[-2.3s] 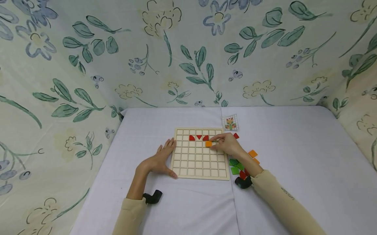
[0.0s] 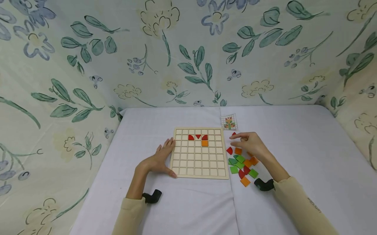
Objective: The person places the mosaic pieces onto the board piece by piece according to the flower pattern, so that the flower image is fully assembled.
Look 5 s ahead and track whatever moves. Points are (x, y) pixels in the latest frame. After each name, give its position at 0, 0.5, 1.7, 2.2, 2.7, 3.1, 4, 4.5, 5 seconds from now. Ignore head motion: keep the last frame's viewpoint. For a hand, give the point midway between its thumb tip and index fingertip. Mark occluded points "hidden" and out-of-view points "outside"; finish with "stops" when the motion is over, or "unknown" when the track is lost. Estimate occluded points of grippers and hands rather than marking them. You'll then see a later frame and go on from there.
orange square tile: (238, 151) (238, 151) (238, 149) (238, 147) (238, 146) (238, 147) (218, 140) (202, 143) (199, 143)
right hand: (234, 142) (244, 148) (243, 150) (244, 149) (244, 148) (244, 148) (222, 140) (206, 143) (203, 144)

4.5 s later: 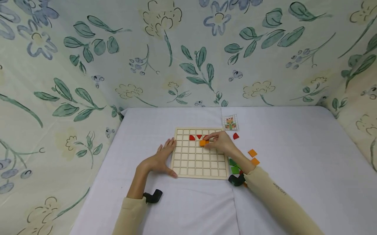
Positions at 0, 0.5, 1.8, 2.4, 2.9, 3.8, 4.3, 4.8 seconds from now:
orange square tile: (252, 153) (252, 153) (252, 153) (252, 153) (252, 153) (252, 153) (251, 148) (248, 146)
right hand: (207, 144) (204, 144) (219, 139) (252, 146) (257, 152) (256, 154) (255, 149) (251, 147)

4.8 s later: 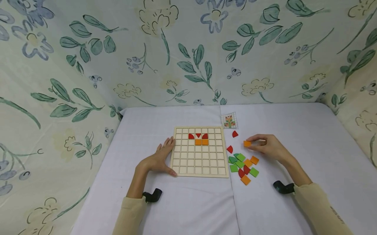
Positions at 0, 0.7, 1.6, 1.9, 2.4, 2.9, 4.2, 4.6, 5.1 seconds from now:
orange square tile: (247, 144) (224, 140) (195, 141) (194, 142) stops
right hand: (250, 145) (229, 141) (198, 142) (198, 143) (197, 143) (196, 143) (238, 144) (252, 151) (261, 159)

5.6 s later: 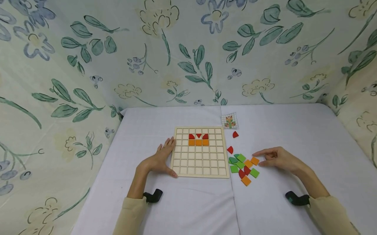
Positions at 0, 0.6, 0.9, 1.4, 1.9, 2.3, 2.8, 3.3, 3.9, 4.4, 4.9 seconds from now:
orange square tile: (255, 161) (253, 156) (254, 156) (253, 155) (244, 149) (216, 147) (202, 148) stops
right hand: (260, 160) (259, 157) (260, 156) (259, 156) (249, 149) (221, 147) (206, 150) (204, 150) (203, 150) (204, 148) (232, 143)

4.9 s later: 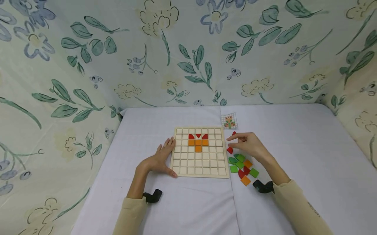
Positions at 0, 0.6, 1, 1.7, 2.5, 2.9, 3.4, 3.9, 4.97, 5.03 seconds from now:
dark green quarter-circle tile: (237, 156) (237, 156) (237, 156) (237, 155) (241, 150) (242, 149) stops
right hand: (232, 143) (243, 156) (246, 157) (240, 157) (244, 151) (243, 150) (243, 148) stops

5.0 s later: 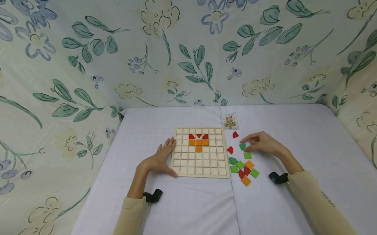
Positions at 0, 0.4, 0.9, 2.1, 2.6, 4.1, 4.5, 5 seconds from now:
dark green quarter-circle tile: (243, 146) (244, 147) (244, 147) (216, 147) (209, 148) (206, 148) stops
right hand: (246, 147) (246, 148) (246, 148) (218, 147) (211, 149) (212, 145) (229, 147) (234, 159)

